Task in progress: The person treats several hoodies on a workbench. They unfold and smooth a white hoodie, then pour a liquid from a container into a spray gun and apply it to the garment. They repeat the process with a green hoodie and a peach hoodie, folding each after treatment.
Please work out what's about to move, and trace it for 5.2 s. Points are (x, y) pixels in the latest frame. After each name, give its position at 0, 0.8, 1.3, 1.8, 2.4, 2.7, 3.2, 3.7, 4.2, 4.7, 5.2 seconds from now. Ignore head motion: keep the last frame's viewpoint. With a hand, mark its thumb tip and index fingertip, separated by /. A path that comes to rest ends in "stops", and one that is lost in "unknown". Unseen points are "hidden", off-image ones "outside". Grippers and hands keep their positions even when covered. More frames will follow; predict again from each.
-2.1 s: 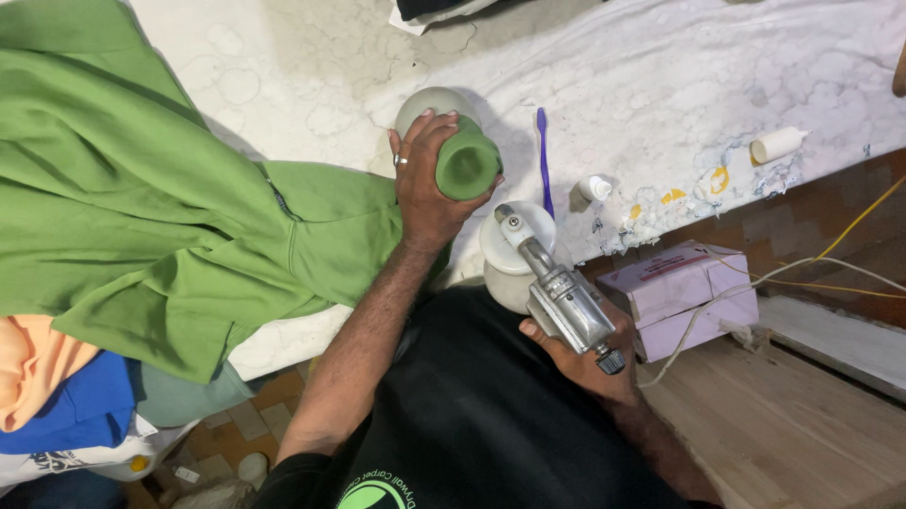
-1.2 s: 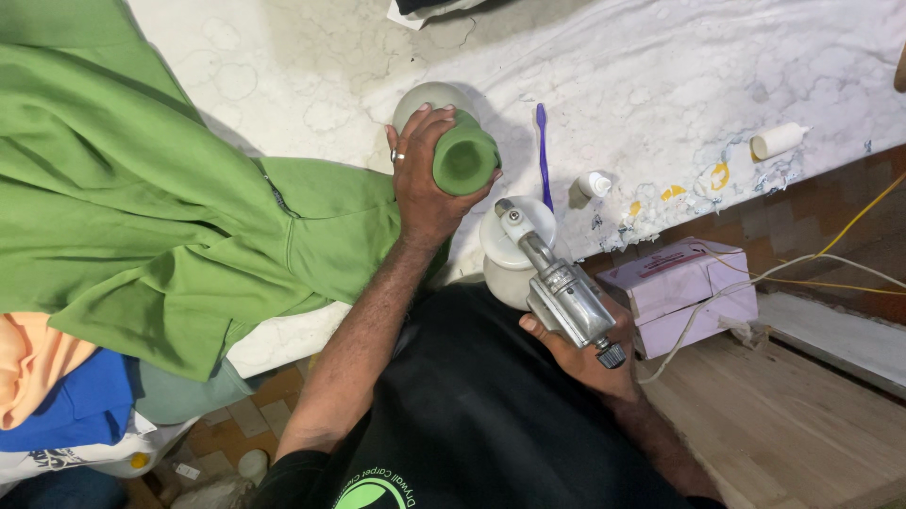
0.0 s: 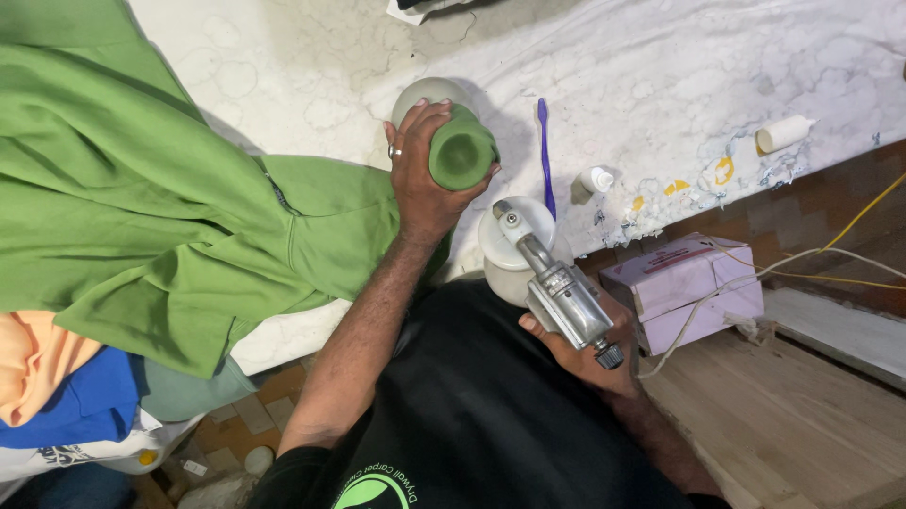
green sweatshirt: (156, 188) (156, 187) (151, 186) (152, 188) (149, 188) (121, 196) (102, 206) (99, 203) (40, 216) (74, 207) (106, 194)
metal spray gun with plastic tank: (548, 274) (545, 280) (554, 272) (543, 274) (540, 275) (631, 247) (737, 50) (701, 22) stops
open grey plastic bottle: (426, 99) (426, 97) (424, 94) (424, 95) (423, 94) hidden hidden hidden hidden (469, 72) (485, 70)
left hand: (499, 169)/(446, 117) (496, 165)/(442, 112) (493, 163)/(439, 109) (494, 162)/(440, 110) (493, 161)/(440, 108) (478, 134)/(414, 66) (455, 131)/(422, 142) (426, 124)/(413, 149) (404, 44)/(405, 75) (350, 203)/(338, 193) (357, 241)/(348, 205)
right hand: (520, 319)/(546, 287) (519, 324)/(548, 293) (523, 316)/(547, 286) (519, 317)/(550, 289) (520, 314)/(546, 291) (605, 293)/(617, 281) (697, 93)/(729, 71) (626, 150)/(647, 160) (431, 109)/(452, 34) (455, 102)/(494, 29) (428, 154)/(429, 101)

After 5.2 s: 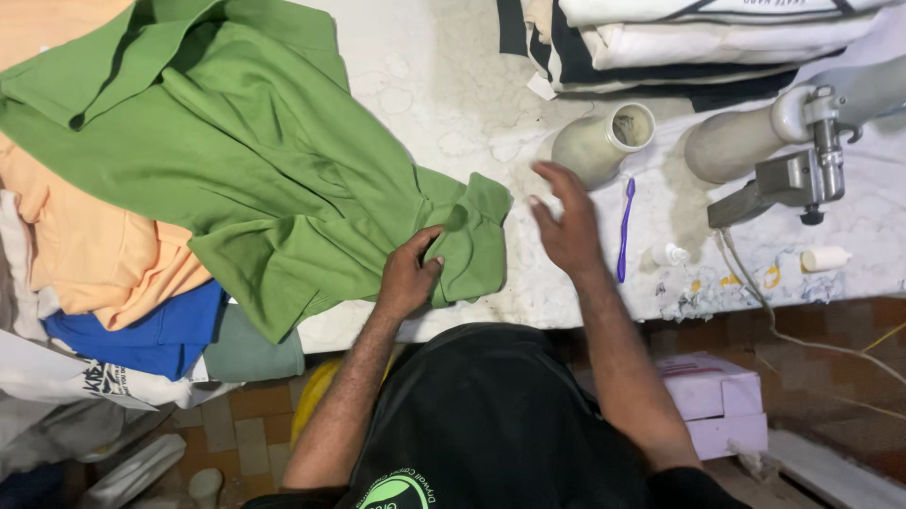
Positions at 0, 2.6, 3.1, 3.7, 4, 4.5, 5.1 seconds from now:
green sweatshirt: (262, 163) (308, 287) (362, 251) (376, 255) (413, 266) (378, 260) (375, 214)
left hand: (440, 261)/(443, 228) (352, 353)/(351, 323) (305, 326)/(268, 299) (290, 348)/(247, 357) (292, 379)/(273, 374) (152, 360)/(173, 334) (305, 273)/(262, 259)
right hand: (529, 202)/(544, 162) (577, 274)/(593, 207) (536, 301)/(548, 268) (556, 288)/(571, 272) (630, 289)/(643, 264) (612, 213)/(613, 189) (500, 223)/(544, 202)

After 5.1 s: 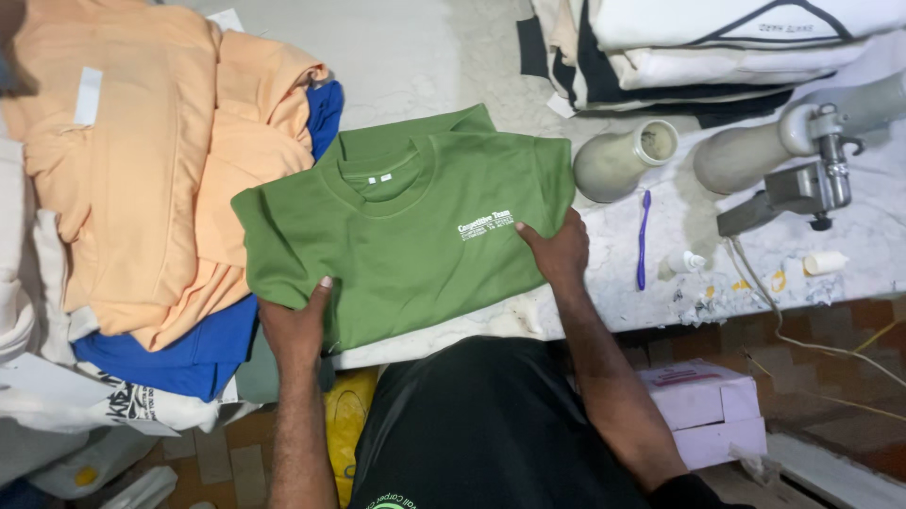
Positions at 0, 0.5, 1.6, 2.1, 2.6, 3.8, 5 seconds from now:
green sweatshirt: (411, 226) (503, 285) outside outside outside outside (432, 131)
left hand: (331, 287)/(286, 275) (319, 325)/(349, 275) (285, 267)/(264, 261) (246, 278)/(227, 277) (167, 258)/(150, 260) outside (397, 135)/(384, 106)
right hand: (517, 234)/(558, 213) (652, 268)/(598, 219) outside (663, 115)/(673, 108) (716, 316)/(709, 324) outside (531, 283)/(526, 271)

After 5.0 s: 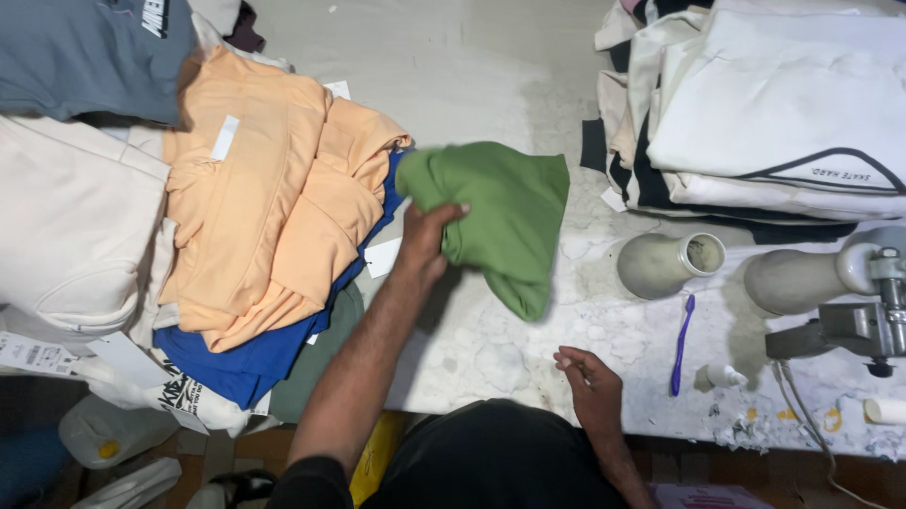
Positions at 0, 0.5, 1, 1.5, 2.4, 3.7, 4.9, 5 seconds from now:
green sweatshirt: (495, 219) (315, 30) (299, 79) stops
peach hoodie with black and red print: (269, 198) (269, 198) (269, 198) (272, 187) (495, 268) (390, 245) stops
white hoodie with black graffiti print: hidden hidden hidden hidden (432, 222) (242, 231) stops
left hand: (463, 207)/(456, 180) (335, 63)/(288, 66) (279, 272)/(251, 238) (301, 259)/(270, 237) (450, 405)/(462, 373) (353, 301)/(345, 271) (370, 396)/(356, 374) (303, 407)/(296, 384)
right hand: (563, 363)/(561, 349) (561, 364)/(559, 354) (561, 353)/(557, 348) (522, 341)/(517, 329) (537, 315)/(548, 296) (550, 347)/(546, 337) (480, 322)/(476, 311) (535, 273)/(530, 258)

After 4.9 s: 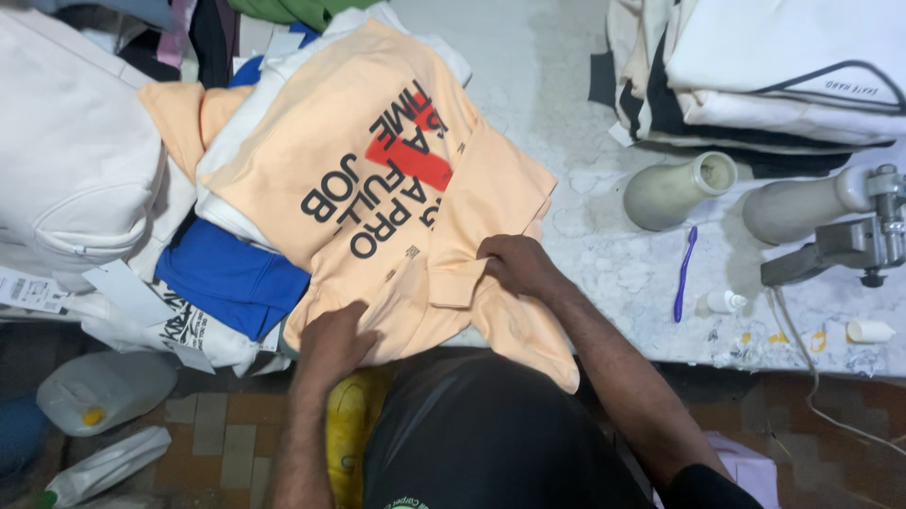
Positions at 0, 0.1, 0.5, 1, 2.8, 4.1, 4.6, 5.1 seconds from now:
peach hoodie with black and red print: (389, 198) (389, 192) (393, 192) (388, 185) (422, 293) (461, 203) stops
left hand: (378, 334)/(362, 313) (312, 342)/(303, 321) (212, 365)/(202, 351) (382, 322)/(374, 315) (155, 143)/(100, 110) (401, 325)/(383, 295) (393, 282)/(391, 258) (404, 274)/(393, 253)
right hand: (485, 262)/(481, 251) (542, 210)/(536, 196) (542, 300)/(553, 276) (548, 250)/(527, 252) (742, 162)/(752, 147) (465, 285)/(464, 280) (417, 283)/(418, 277) (421, 293)/(422, 286)

